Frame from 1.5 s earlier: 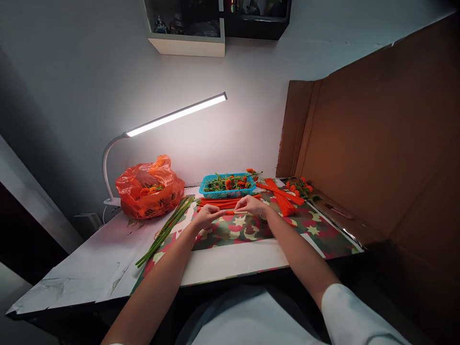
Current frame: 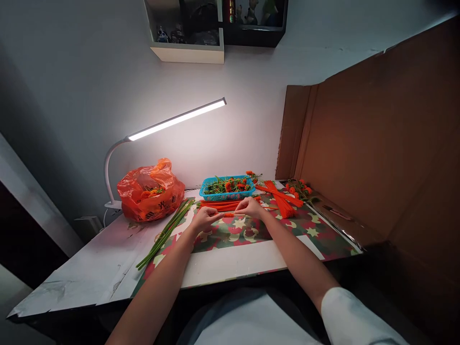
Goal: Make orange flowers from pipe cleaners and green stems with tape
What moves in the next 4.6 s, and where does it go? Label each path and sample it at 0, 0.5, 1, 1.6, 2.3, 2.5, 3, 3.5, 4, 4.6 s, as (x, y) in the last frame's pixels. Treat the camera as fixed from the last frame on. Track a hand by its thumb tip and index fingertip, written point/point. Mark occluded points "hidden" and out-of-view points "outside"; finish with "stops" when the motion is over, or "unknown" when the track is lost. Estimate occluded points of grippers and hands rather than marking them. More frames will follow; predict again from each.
folded orange pipe cleaner: (229, 214) (229, 206) (225, 204) (230, 218) (229, 213) (227, 209) (225, 206) (225, 206) (229, 210) (225, 203)
left hand: (225, 215)/(212, 221) (225, 208)/(213, 218) (220, 203)/(209, 215) (226, 218)/(212, 222) (225, 214)/(211, 220) (223, 210)/(209, 218) (220, 206)/(207, 216) (220, 206)/(208, 216) (224, 211)/(210, 219) (218, 203)/(205, 215)
right hand: (232, 214)/(236, 215) (233, 203)/(236, 208) (230, 204)/(228, 205) (233, 220)/(236, 219) (233, 209)/(236, 212) (233, 207)/(234, 210) (230, 207)/(228, 207) (230, 207)/(233, 210) (233, 206)/(239, 209) (231, 202)/(232, 207)

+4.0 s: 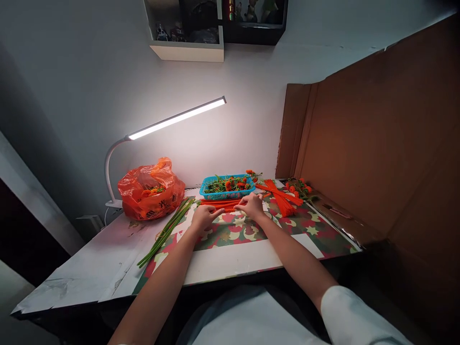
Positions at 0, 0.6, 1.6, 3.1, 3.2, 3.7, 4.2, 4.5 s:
folded orange pipe cleaner: (229, 209) (225, 202) (228, 209) (230, 210) (230, 211) (230, 209) (229, 200) (230, 197)
left hand: (224, 209)/(210, 218) (218, 202)/(206, 214) (222, 209)/(207, 215) (222, 210)/(208, 216) (223, 211)/(208, 216) (224, 210)/(209, 216) (222, 202)/(210, 214) (222, 200)/(212, 212)
right hand: (233, 204)/(239, 208) (231, 201)/(232, 206) (234, 209)/(237, 209) (237, 212)/(239, 212) (237, 213)/(239, 212) (236, 205)/(238, 208) (236, 197)/(238, 202) (238, 192)/(241, 200)

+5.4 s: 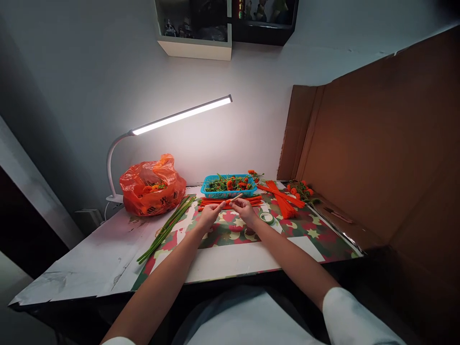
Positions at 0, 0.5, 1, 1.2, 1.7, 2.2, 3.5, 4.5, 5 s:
folded orange pipe cleaner: (229, 200) (231, 216) (229, 205) (227, 202) (229, 212) (229, 205) (232, 206) (231, 212) (231, 211)
left hand: (226, 202)/(217, 213) (229, 217)/(213, 219) (226, 204)/(213, 215) (223, 201)/(210, 213) (227, 212)/(212, 217) (226, 204)/(211, 215) (229, 208)/(214, 216) (227, 213)/(212, 217) (229, 212)/(213, 218)
right hand: (229, 203)/(228, 204) (235, 217)/(238, 219) (234, 204)/(235, 209) (230, 204)/(229, 207) (233, 213)/(235, 213) (234, 203)/(235, 208) (237, 203)/(238, 207) (236, 215)/(237, 215) (238, 209)/(239, 211)

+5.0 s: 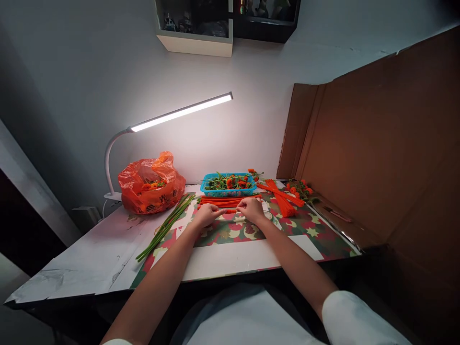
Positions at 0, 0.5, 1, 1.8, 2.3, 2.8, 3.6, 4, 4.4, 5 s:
folded orange pipe cleaner: (230, 210) (229, 200) (231, 205) (234, 214) (234, 207) (234, 210) (236, 210) (236, 208) (233, 204) (229, 199)
left hand: (228, 210)/(212, 216) (224, 200)/(213, 210) (226, 206)/(213, 213) (230, 213)/(215, 218) (229, 205)/(216, 215) (228, 209)/(217, 216) (231, 209)/(219, 215) (232, 209)/(220, 215) (227, 205)/(215, 213) (221, 200)/(217, 201)
right hand: (237, 207)/(238, 210) (233, 199)/(234, 201) (239, 208)/(239, 209) (243, 214)/(241, 216) (242, 206)/(239, 209) (241, 211)/(245, 215) unknown

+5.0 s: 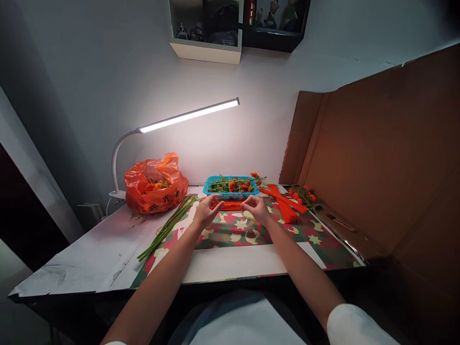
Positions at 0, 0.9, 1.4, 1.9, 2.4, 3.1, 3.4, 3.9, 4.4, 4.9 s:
folded orange pipe cleaner: (231, 202) (222, 199) (221, 201) (220, 201) (221, 200) (220, 200) (227, 207) (225, 206) stops
left hand: (223, 202)/(219, 203) (226, 203)/(228, 202) (226, 204)/(227, 203) (225, 203)/(225, 205) (226, 202)/(227, 204) (226, 202)/(226, 205) (228, 206)/(231, 209) (227, 206)/(231, 207) (232, 209)/(229, 214) (220, 197)/(224, 195)
right hand: (240, 204)/(245, 206) (233, 209)/(237, 210) (231, 211)/(236, 212) (230, 213)/(235, 214) (232, 212)/(236, 213) (229, 214)/(233, 214) (231, 210)/(226, 217) (229, 218)/(226, 218) stops

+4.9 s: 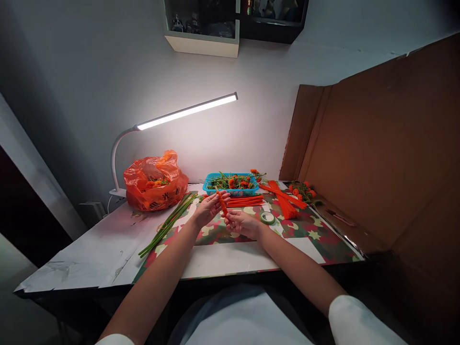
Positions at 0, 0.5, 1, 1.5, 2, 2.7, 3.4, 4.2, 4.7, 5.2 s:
left hand: (220, 194)/(224, 192) (225, 201)/(224, 205) (229, 205)/(234, 206) (229, 205)/(232, 207) (228, 207)/(230, 207) (228, 206)/(226, 207) (229, 206)/(230, 206) (228, 207)/(229, 209) (227, 208)/(227, 210) (224, 198)/(225, 195)
right hand: (226, 215)/(223, 216) (222, 222)/(225, 226) (229, 210)/(227, 212) (230, 211)/(227, 212) (230, 210)/(226, 212) (231, 210)/(229, 212) (230, 211)/(228, 212) (226, 214)/(227, 215) stops

